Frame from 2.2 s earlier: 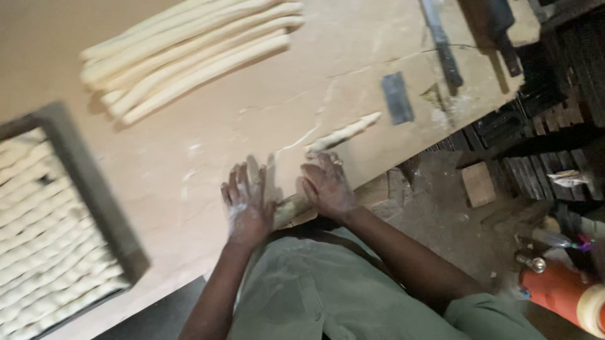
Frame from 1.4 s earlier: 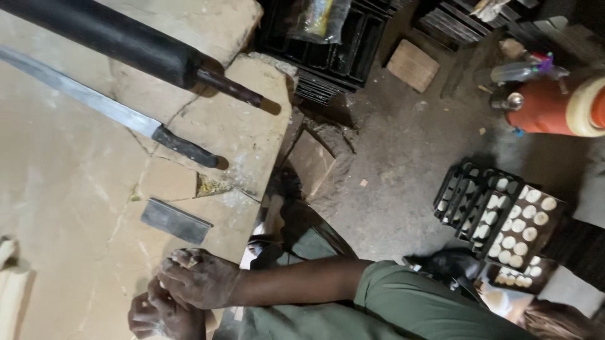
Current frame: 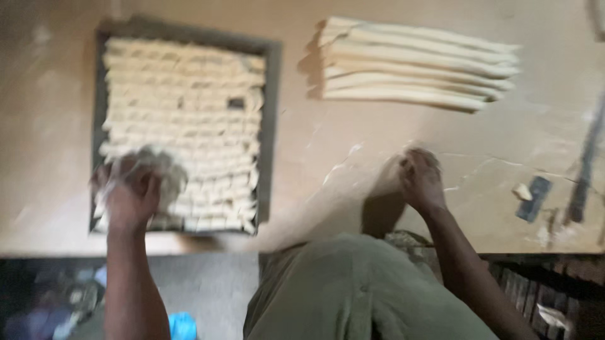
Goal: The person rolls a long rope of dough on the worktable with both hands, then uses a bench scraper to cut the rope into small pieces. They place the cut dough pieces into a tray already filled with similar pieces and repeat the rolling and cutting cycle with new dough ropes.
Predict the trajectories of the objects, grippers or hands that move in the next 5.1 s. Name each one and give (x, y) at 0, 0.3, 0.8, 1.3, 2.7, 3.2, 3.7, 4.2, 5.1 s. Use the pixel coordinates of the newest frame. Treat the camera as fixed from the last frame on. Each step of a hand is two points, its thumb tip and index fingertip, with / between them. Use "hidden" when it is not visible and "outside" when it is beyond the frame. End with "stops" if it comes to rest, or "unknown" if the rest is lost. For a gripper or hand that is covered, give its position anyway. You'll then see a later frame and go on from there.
metal bench scraper: (534, 198) (534, 198) (534, 198) (534, 198) (534, 198) (534, 198) (538, 196) (398, 217) (351, 203)
long dough rope: (402, 95) (407, 97) (390, 173) (400, 166) (395, 216) (394, 188) (380, 213) (387, 205) (386, 210)
left hand: (159, 174)/(156, 166) (306, 124)/(296, 89) (356, 209)/(354, 183) (399, 136)/(397, 104) (344, 230)/(348, 205) (336, 178)/(323, 151) (378, 234)/(378, 207) (304, 206)/(303, 191) (333, 209)/(337, 186)
right hand: (399, 167)/(406, 147) (381, 116)/(400, 79) (439, 213)/(444, 192) (462, 119)/(491, 90) (442, 229)/(456, 207) (452, 190)/(473, 160) (518, 201)/(536, 208) (401, 233)/(400, 204) (356, 217)/(361, 189)

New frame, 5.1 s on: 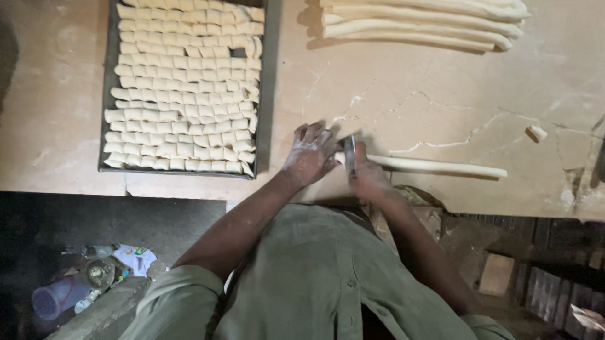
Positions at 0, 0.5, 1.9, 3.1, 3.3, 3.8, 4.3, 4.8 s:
metal bench scraper: (351, 156) (379, 158) (465, 171) (509, 176) (512, 175) (519, 175) stops
long dough rope: (388, 163) (404, 164) (398, 164) (405, 163) (413, 160) stops
small dough scrap: (536, 133) (536, 133) (536, 133) (536, 133) (528, 128) (507, 115) (536, 72) (516, 77)
left hand: (334, 166)/(338, 143) (360, 169)/(364, 145) (431, 178)/(428, 158) (491, 182)/(487, 168) (503, 155)/(494, 149) (493, 124)/(488, 115) (497, 94)/(504, 78) (322, 116)/(314, 98)
right hand: (357, 175)/(363, 147) (381, 179)/(394, 149) (457, 184)/(467, 170) (508, 181)/(515, 187) (531, 137)/(534, 121) (501, 118)/(504, 106) (516, 88)/(523, 65) (483, 93)/(511, 59)

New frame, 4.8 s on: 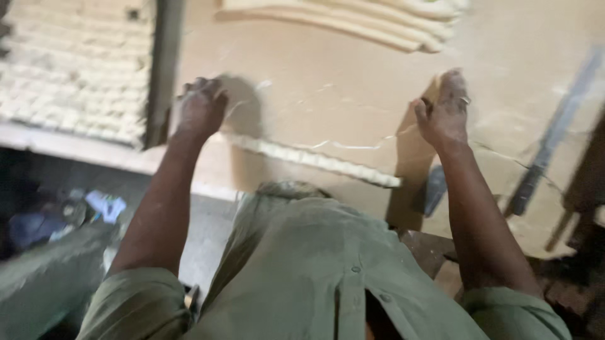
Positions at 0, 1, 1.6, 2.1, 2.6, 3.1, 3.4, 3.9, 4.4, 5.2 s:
long dough rope: (312, 160) (62, 60) (83, 61) hidden hidden hidden hidden hidden hidden hidden
long dough rope: hidden hidden hidden hidden hidden hidden (317, 9) (326, 49) (320, 124) (324, 121)
small dough scrap: (442, 83) (353, 106) (353, 106) (353, 106) (338, 100) (155, 72) hidden hidden hidden hidden
left hand: (232, 94)/(227, 73) (75, 70)/(69, 35) (116, 82)/(99, 47) (378, 199)/(397, 173) (167, 87)/(161, 63) (145, 87)/(143, 57) (155, 78)/(146, 42) (325, 63)/(338, 21) (372, 125)/(372, 90) (307, 100)/(311, 66)
right hand: (409, 95)/(445, 61) (113, 89)/(97, 53) (228, 172)/(233, 147) (383, 182)/(404, 167) (323, 111)/(327, 80) (154, 101)/(148, 84) outside (389, 151)/(428, 146) (411, 162)/(431, 140) (295, 105)/(302, 72)

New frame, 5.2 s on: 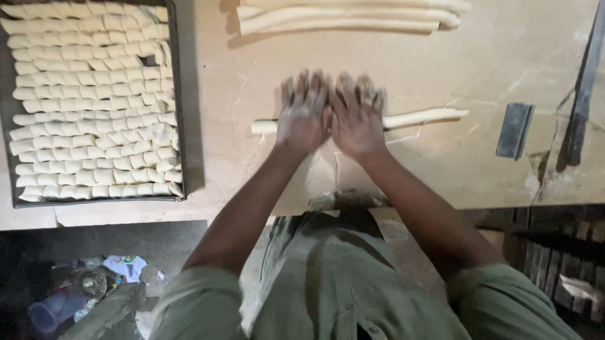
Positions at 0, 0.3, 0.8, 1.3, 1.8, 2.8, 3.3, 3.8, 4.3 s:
metal bench scraper: (514, 130) (514, 130) (514, 130) (514, 130) (514, 130) (275, 175) (275, 152) (304, 153) (335, 154)
long dough rope: (359, 123) (359, 169) (358, 137) (363, 135) (361, 163) (349, 157) (348, 158) (359, 157) (360, 156)
left hand: (336, 106)/(332, 72) (331, 200)/(331, 168) (307, 133)/(316, 99) (283, 111)/(273, 79) (283, 184)/(267, 156) (244, 166)/(243, 146) (263, 164)/(261, 141) (291, 164)/(291, 141) (320, 165)/(321, 139)
right hand: (327, 113)/(327, 79) (335, 190)/(339, 160) (380, 121)/(396, 90) (424, 116)/(445, 91) (427, 176)/(441, 146) (285, 190)/(285, 159) (289, 168)/(289, 142) (313, 166)/(321, 140) (341, 166)/(350, 146)

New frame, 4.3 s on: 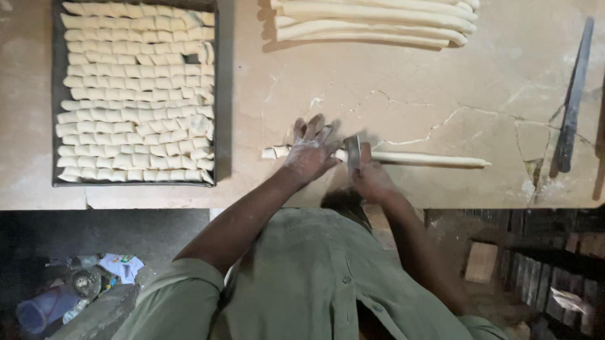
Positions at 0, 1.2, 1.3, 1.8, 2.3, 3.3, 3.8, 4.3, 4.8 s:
metal bench scraper: (354, 154) (418, 160) (425, 159) (449, 159) (485, 163) (503, 136) stops
long dough rope: (376, 157) (368, 156) (366, 156) (363, 154) (362, 154) (371, 154) (171, 100) (164, 111) hidden
left hand: (339, 164)/(341, 140) (402, 165)/(400, 144) (405, 166)/(401, 148) (427, 167)/(423, 151) (451, 172)/(446, 150) (317, 158)/(316, 135) (152, 109)/(146, 91) (167, 129)/(159, 97) (378, 168)/(385, 131)
right hand: (357, 166)/(367, 148) (419, 176)/(432, 146) (426, 171)/(434, 154) (448, 175)/(460, 156) (478, 178)/(492, 162) (343, 168)/(343, 145) (203, 116)/(193, 92) (185, 145)/(175, 101) (390, 170)/(390, 151)

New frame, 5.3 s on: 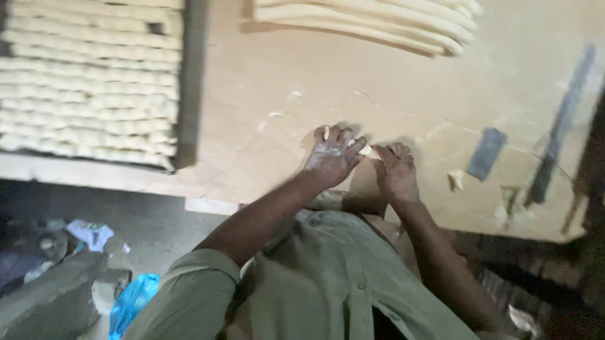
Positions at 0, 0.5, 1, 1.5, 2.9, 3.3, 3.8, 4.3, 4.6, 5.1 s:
metal bench scraper: (486, 154) (486, 154) (486, 154) (501, 154) (506, 117) (506, 117) (506, 117) (506, 117) (506, 117) (538, 97)
long dough rope: hidden hidden (356, 25) (375, 84) (353, 171) (360, 124) (352, 180) (351, 141) (344, 177) (346, 159)
left hand: (362, 158)/(365, 136) (84, 62)/(61, 30) (187, 18)/outside (360, 129)/(359, 97) (316, 196)/(326, 166) (318, 83)/(322, 45) (284, 193)/(285, 165) (285, 114)/(273, 79) (283, 194)/(265, 166) (303, 160)/(309, 141)
right hand: (372, 157)/(370, 139) (93, 67)/(75, 45) (340, 15)/outside (455, 165)/(489, 147) (328, 187)/(335, 159) (381, 87)/(399, 72) (398, 197)/(416, 175) (417, 145)/(440, 119) (415, 215)/(425, 187) (535, 91)/(542, 90)

